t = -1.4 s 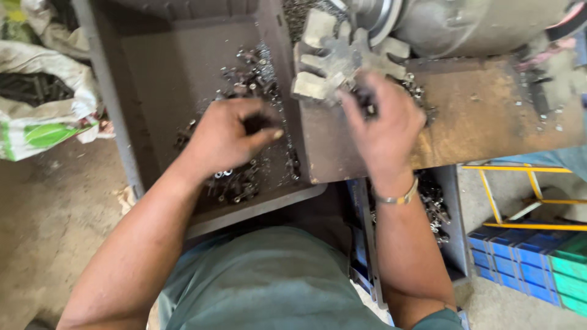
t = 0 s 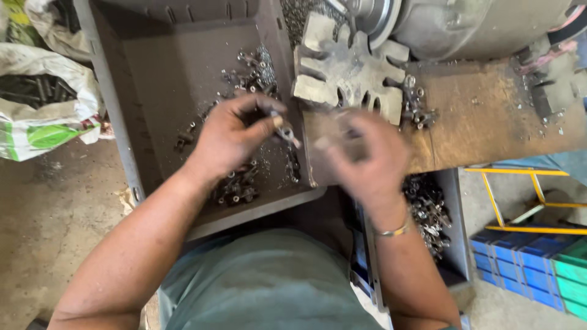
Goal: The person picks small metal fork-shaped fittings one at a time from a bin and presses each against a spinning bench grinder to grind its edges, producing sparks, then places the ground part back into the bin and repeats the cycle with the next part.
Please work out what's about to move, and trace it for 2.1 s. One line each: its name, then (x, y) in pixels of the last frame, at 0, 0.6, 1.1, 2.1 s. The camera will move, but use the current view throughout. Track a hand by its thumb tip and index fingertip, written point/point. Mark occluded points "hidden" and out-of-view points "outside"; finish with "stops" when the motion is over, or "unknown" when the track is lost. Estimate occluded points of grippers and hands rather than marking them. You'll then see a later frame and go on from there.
small metal fork-shaped fitting: (285, 131) (388, 82) (388, 57) hidden
left hand: (275, 125)/(279, 115) (275, 159)/(274, 144) (251, 172)/(255, 170) (281, 133)/(283, 123)
right hand: (326, 136)/(350, 118) (366, 83)/(394, 60) (376, 61)/(402, 52) (300, 157)/(321, 137)

